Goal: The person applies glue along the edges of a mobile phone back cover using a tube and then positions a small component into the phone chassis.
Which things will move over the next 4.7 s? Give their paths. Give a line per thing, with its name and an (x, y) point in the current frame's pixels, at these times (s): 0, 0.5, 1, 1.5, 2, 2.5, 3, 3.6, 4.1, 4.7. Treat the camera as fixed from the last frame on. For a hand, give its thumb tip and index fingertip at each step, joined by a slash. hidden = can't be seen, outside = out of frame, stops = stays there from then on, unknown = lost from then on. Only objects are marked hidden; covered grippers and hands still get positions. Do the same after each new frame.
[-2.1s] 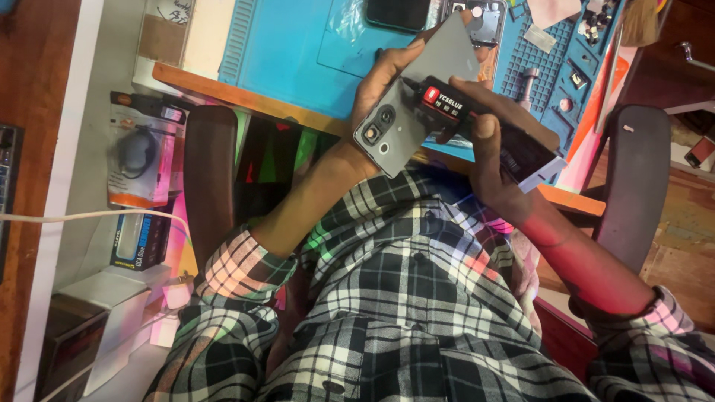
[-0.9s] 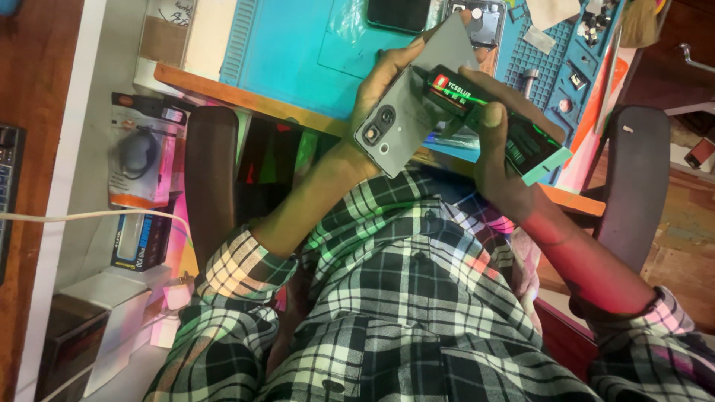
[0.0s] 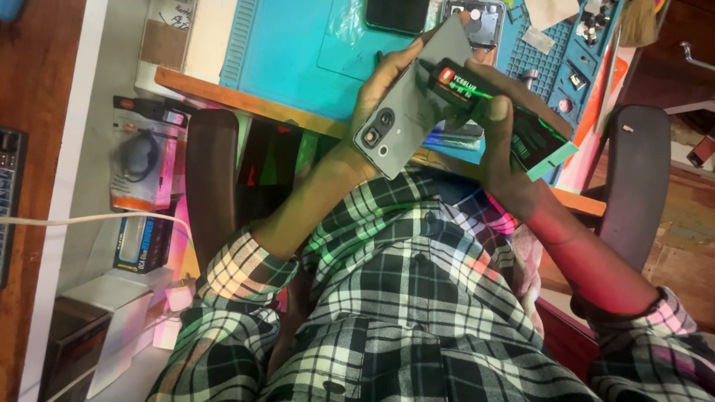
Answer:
black glue tube: (499, 114) (502, 109) (501, 110) (506, 106) (521, 92) (520, 91) (521, 87) (519, 90) (519, 85) (521, 83)
left hand: (410, 46)/(458, 29) (409, 46)/(456, 30) (407, 49)/(449, 42) (408, 45)/(452, 38) (411, 49)/(447, 36) (411, 45)/(451, 35) (413, 48)/(457, 35) (412, 45)/(457, 41) (413, 44)/(462, 42) (413, 45)/(462, 39)
right hand: (495, 100)/(477, 67) (501, 93)/(479, 66) (494, 92)/(478, 58) (503, 86)/(485, 54) (519, 78)/(498, 47) (520, 79)/(498, 50) (523, 74)/(502, 44) (516, 74)/(504, 38) (517, 71)/(513, 35) (522, 68)/(513, 37)

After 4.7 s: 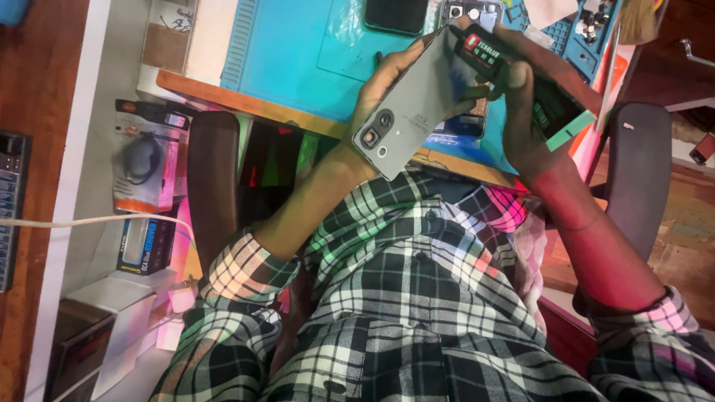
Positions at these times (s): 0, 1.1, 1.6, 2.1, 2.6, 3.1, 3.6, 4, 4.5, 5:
gray phone back cover: (413, 99) (406, 86) (429, 125) (433, 128) (434, 129) (433, 129) (431, 128) (420, 112) (429, 73) (428, 75)
black glue tube: (520, 83) (563, 69) (520, 140) (496, 154) (493, 154) (498, 148) (496, 148) (529, 125) (557, 95) (511, 127)
left hand: (411, 46)/(460, 39) (441, 87)/(395, 3) (388, 110)/(441, 32) (372, 89)/(461, 59) (377, 88)/(463, 63) (376, 86)/(461, 63) (374, 83)/(458, 60) (355, 85)/(426, 38) (382, 87)/(402, 20) (395, 121)/(399, 89)
right hand: (520, 67)/(511, 37) (593, 69)/(528, 38) (538, 138)/(501, 90) (493, 154)/(484, 104) (491, 150)/(484, 102) (495, 144)/(486, 100) (495, 139)/(485, 95) (545, 134)/(508, 82) (581, 101)/(534, 49) (515, 128)/(490, 76)

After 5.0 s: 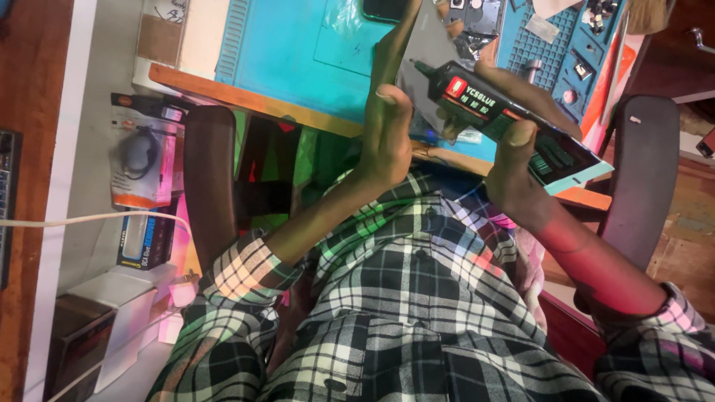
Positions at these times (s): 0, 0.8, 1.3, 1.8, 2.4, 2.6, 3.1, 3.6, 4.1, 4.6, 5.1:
black glue tube: (514, 124) (508, 126) (512, 119) (515, 120) (518, 118) (517, 118) (522, 113) (523, 107) (522, 104) (523, 103) (528, 96)
left hand: (397, 118)/(401, 85) (385, 95)/(419, 16) (390, 91)/(424, 18) stops
right hand: (518, 126)/(493, 72) (513, 126)/(484, 82) (517, 119)/(487, 73) (520, 114)/(490, 74) (523, 116)/(495, 69) (528, 121)/(494, 71) (528, 111)/(499, 56) (531, 114)/(499, 55) (530, 108)/(499, 45) (530, 111)/(504, 46) (535, 110)/(506, 37)

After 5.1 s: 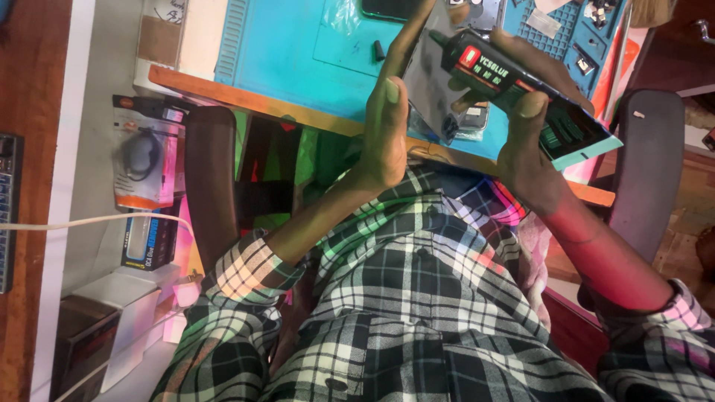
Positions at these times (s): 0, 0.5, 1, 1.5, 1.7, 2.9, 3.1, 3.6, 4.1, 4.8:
black glue tube: (527, 95) (530, 92) (533, 91) (535, 89) (534, 89) (540, 83) (542, 81) (546, 77) stops
right hand: (534, 109)/(504, 36) (536, 103)/(510, 45) (540, 103)/(513, 39) (542, 99)/(516, 34) (543, 97)/(516, 29) (550, 96)/(518, 33) (553, 92)/(521, 29) (556, 90)/(526, 31) (557, 94)/(528, 32) (559, 87)/(534, 27)

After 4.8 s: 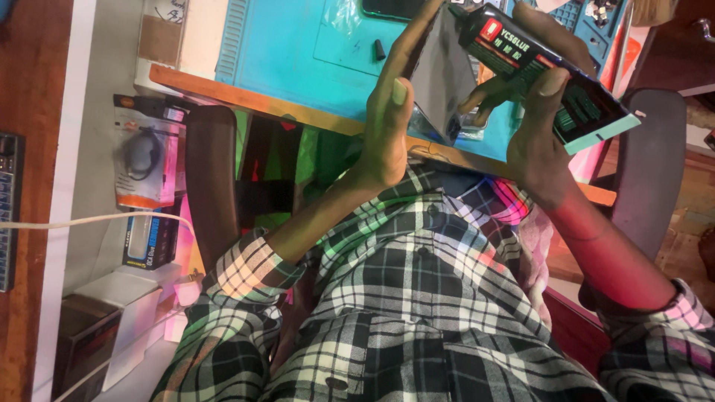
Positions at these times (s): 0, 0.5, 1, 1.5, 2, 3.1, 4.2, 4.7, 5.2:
gray phone back cover: (442, 73) (442, 74) (444, 65) (502, 86) (460, 106) (449, 76) (446, 71) stops
black glue tube: (546, 74) (614, 52) (585, 32) (634, 23) (590, 33) (489, 129) (474, 134) (486, 124) (480, 127)
left hand: (400, 89)/(425, 15) (392, 101)/(383, 14) (383, 117)/(343, 15) (418, 124)/(400, 26) (434, 63)/(484, 34) (421, 47)/(469, 14) (410, 48)/(458, 11) (407, 45)/(453, 10) (407, 46)/(451, 9)
right hand: (558, 84)/(533, 23) (601, 66)/(647, 17) (622, 43)/outside (666, 27)/(624, 7) (629, 28)/(589, 3) (475, 117)/(452, 91) (465, 128)/(447, 98) (475, 112)/(458, 84) (469, 116)/(449, 90)

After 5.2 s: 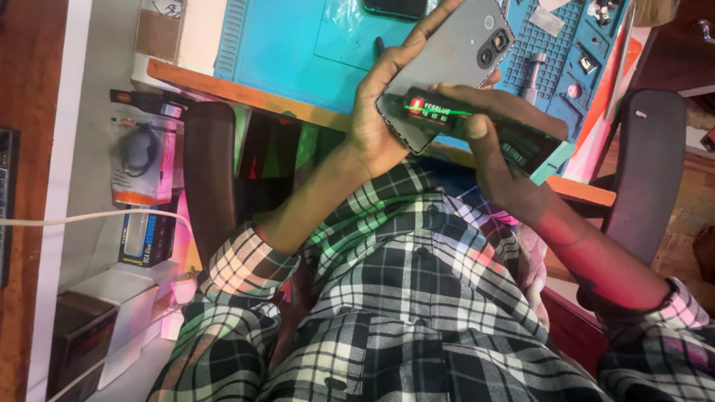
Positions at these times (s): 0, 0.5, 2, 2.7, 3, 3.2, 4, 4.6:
black glue tube: (481, 127) (495, 116) (494, 113) (495, 109) (494, 108) (494, 108) (492, 113) (497, 110)
right hand: (471, 116)/(451, 90) (488, 101)/(466, 76) (481, 97)/(465, 79) (481, 95)/(463, 78) (480, 97)/(464, 78) (479, 95)/(465, 76) (479, 95)/(464, 81) (486, 94)/(467, 70)

